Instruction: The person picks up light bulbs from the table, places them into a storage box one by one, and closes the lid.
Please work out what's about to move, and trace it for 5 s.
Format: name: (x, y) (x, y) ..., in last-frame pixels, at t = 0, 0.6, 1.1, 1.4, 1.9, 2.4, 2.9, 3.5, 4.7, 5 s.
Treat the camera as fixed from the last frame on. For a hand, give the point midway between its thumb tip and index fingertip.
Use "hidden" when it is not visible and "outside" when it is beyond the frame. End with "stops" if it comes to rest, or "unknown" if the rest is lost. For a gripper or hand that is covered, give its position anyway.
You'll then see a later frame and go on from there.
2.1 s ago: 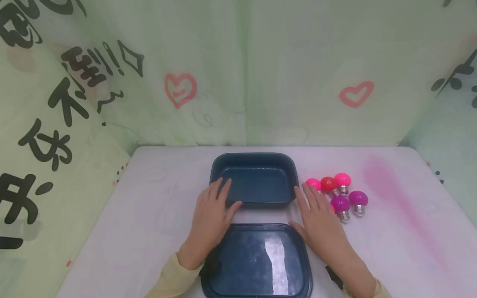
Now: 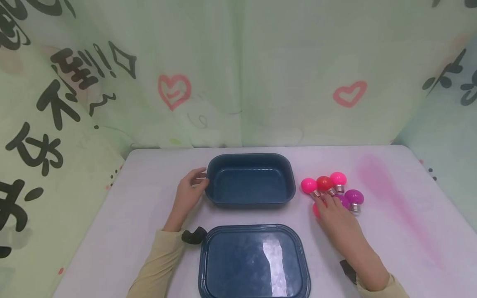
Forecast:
coral-pink light bulb: (317, 210) (316, 208) (315, 205) (312, 198) (307, 189) (302, 183) (295, 177) (287, 173) (274, 175) (272, 177)
right hand: (320, 211) (319, 210) (317, 206) (313, 203) (309, 191) (302, 186) (296, 180) (287, 175) (275, 177) (274, 178)

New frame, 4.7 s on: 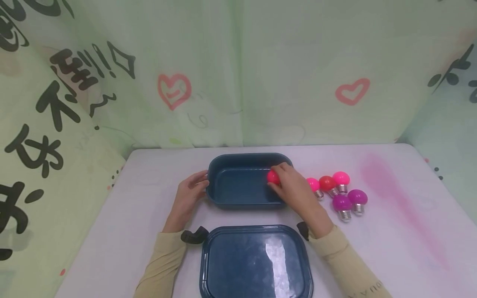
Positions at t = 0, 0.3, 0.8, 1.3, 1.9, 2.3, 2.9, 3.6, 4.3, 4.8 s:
coral-pink light bulb: (274, 177) (272, 179) (271, 181) (271, 181) (262, 196) stops
right hand: (276, 178) (276, 178) (276, 179) (276, 177) (285, 175) (293, 176) (305, 179) (311, 181) stops

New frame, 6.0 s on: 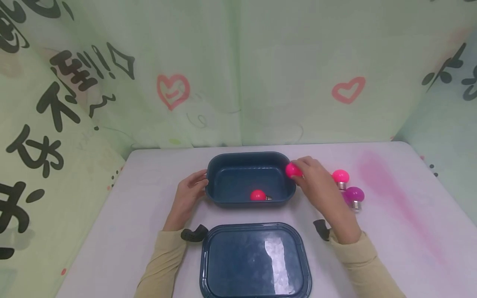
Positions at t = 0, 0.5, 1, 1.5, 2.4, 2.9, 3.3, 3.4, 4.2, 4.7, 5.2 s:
hot-pink light bulb: (293, 171) (283, 171) (275, 174) (270, 177) (270, 179) (276, 175) stops
right hand: (297, 172) (287, 173) (280, 175) (276, 178) (274, 179) (277, 176) (284, 176) (286, 176) (304, 174) (315, 175) (324, 177)

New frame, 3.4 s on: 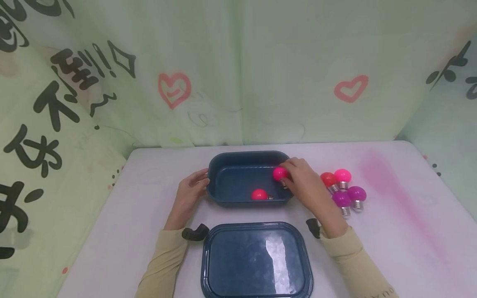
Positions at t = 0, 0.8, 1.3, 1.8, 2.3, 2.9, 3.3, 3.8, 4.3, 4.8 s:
red light bulb: (328, 180) (328, 180) (328, 180) (326, 180) (326, 180) (324, 179) (318, 174) (310, 170) (301, 167) (292, 167)
right hand: (287, 175) (305, 173) (317, 174) (325, 176) (328, 178) (326, 178) (322, 174) (313, 171) (306, 169) (295, 170)

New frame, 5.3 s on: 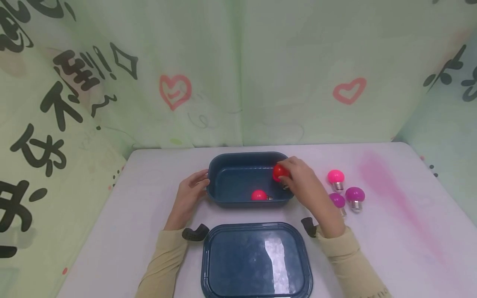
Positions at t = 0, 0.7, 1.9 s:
red light bulb: (280, 171) (272, 177) (267, 181)
right hand: (284, 172) (276, 178) (272, 180)

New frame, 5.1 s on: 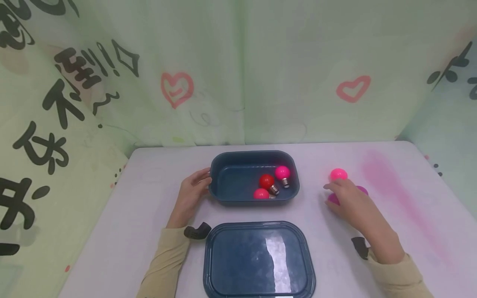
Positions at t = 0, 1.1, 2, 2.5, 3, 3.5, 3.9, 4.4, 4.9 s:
purple light bulb: (335, 199) (332, 198) (310, 178) (300, 174) (292, 173) (284, 173) (281, 174) (278, 175) (274, 177)
right hand: (331, 196) (330, 201) (308, 181) (298, 177) (291, 174) (284, 175) (280, 176) (277, 176) (275, 177)

